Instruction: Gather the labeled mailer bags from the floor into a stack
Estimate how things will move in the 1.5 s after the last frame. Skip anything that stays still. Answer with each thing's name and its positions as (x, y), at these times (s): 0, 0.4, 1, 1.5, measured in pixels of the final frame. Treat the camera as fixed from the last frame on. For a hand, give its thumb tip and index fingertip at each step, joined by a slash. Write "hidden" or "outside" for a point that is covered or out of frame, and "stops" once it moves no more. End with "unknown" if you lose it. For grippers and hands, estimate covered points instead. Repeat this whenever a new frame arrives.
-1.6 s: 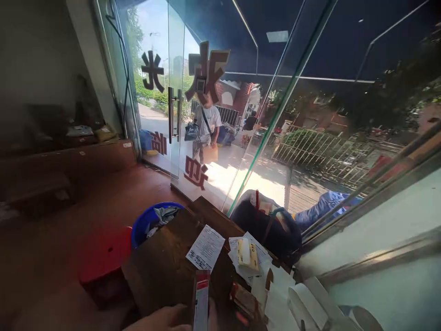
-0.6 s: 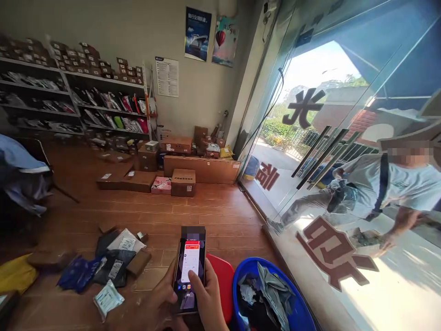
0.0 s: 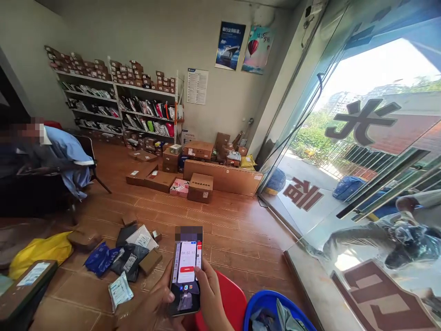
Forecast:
left hand: (173, 293)/(171, 259) (170, 304)/(168, 266) (180, 321)/(171, 265) (178, 324)/(171, 267)

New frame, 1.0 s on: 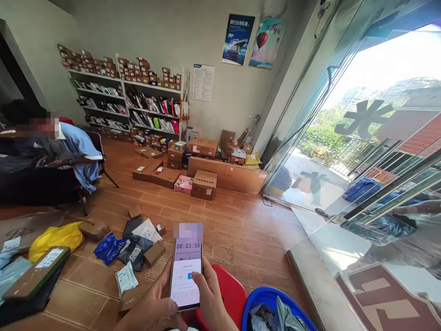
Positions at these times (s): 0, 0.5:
right hand: (193, 271)/(188, 258) (201, 241)/(192, 248)

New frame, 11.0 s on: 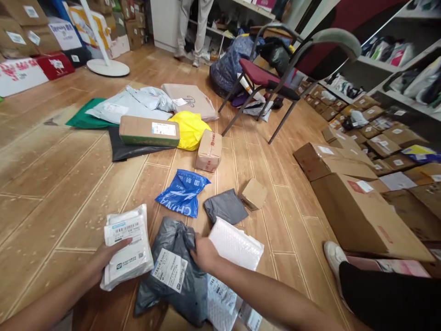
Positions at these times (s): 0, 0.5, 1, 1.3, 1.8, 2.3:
stack of white labeled mailers: (127, 246) (119, 273) (136, 262) (148, 255) (143, 264) (155, 266)
small white labeled mailer: (220, 296) (220, 296) (230, 286) (192, 291) (175, 256) hidden
left hand: (132, 239)/(132, 235) (125, 260)/(132, 268) unknown
right hand: (190, 249)/(193, 240) (212, 283)/(216, 266) (225, 268)/(222, 259) (199, 275)/(191, 256) (187, 267)/(177, 255) (164, 276)/(155, 273)

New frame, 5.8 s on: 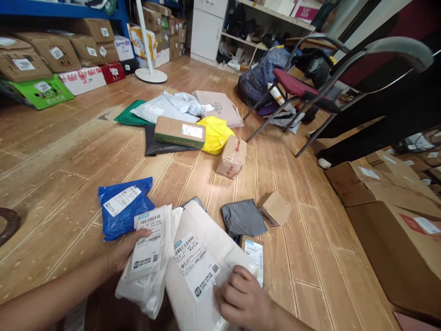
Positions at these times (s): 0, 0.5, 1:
stack of white labeled mailers: (146, 257) (161, 237) hidden
white bubble mailer: (201, 267) (193, 250) (187, 251)
left hand: (152, 238)/(156, 240) (164, 222)/(166, 221) unknown
right hand: (217, 291)/(217, 298) (197, 287)/(193, 267) (211, 245)/(211, 241)

